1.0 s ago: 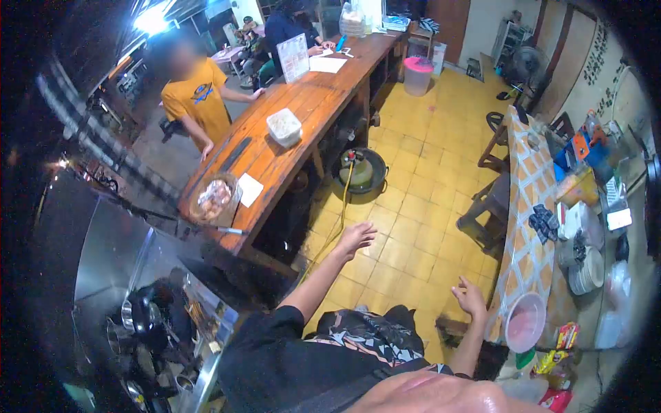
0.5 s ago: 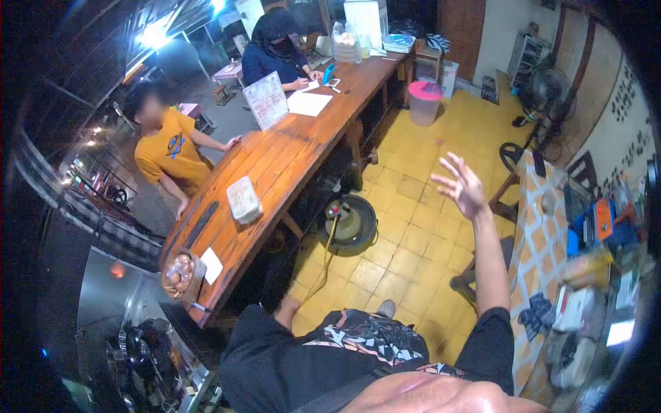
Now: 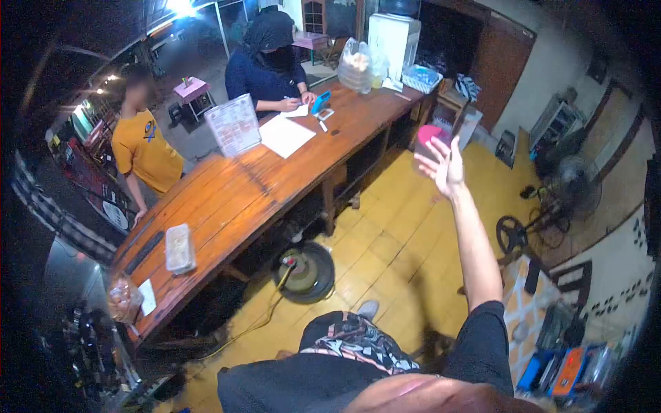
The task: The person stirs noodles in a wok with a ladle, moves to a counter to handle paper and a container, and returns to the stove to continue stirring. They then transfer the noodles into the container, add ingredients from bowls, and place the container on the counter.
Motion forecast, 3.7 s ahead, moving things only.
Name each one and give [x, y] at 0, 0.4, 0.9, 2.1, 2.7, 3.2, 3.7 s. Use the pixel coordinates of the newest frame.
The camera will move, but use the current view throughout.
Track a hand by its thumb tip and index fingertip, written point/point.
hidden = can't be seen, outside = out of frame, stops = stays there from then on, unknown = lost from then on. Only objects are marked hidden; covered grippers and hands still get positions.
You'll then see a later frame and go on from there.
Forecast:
left hand: [298, 332]/[296, 329] [402, 181]/[401, 184] [369, 242]/[364, 245] [453, 203]/[456, 204] [436, 229]/[434, 230] [387, 263]/[387, 264] [348, 305]/[349, 306]
right hand: [458, 137]/[433, 138] [464, 235]/[467, 232] [460, 193]/[460, 194] [387, 83]/[384, 85] [387, 132]/[377, 115] [380, 132]/[378, 114] [333, 229]/[331, 228]

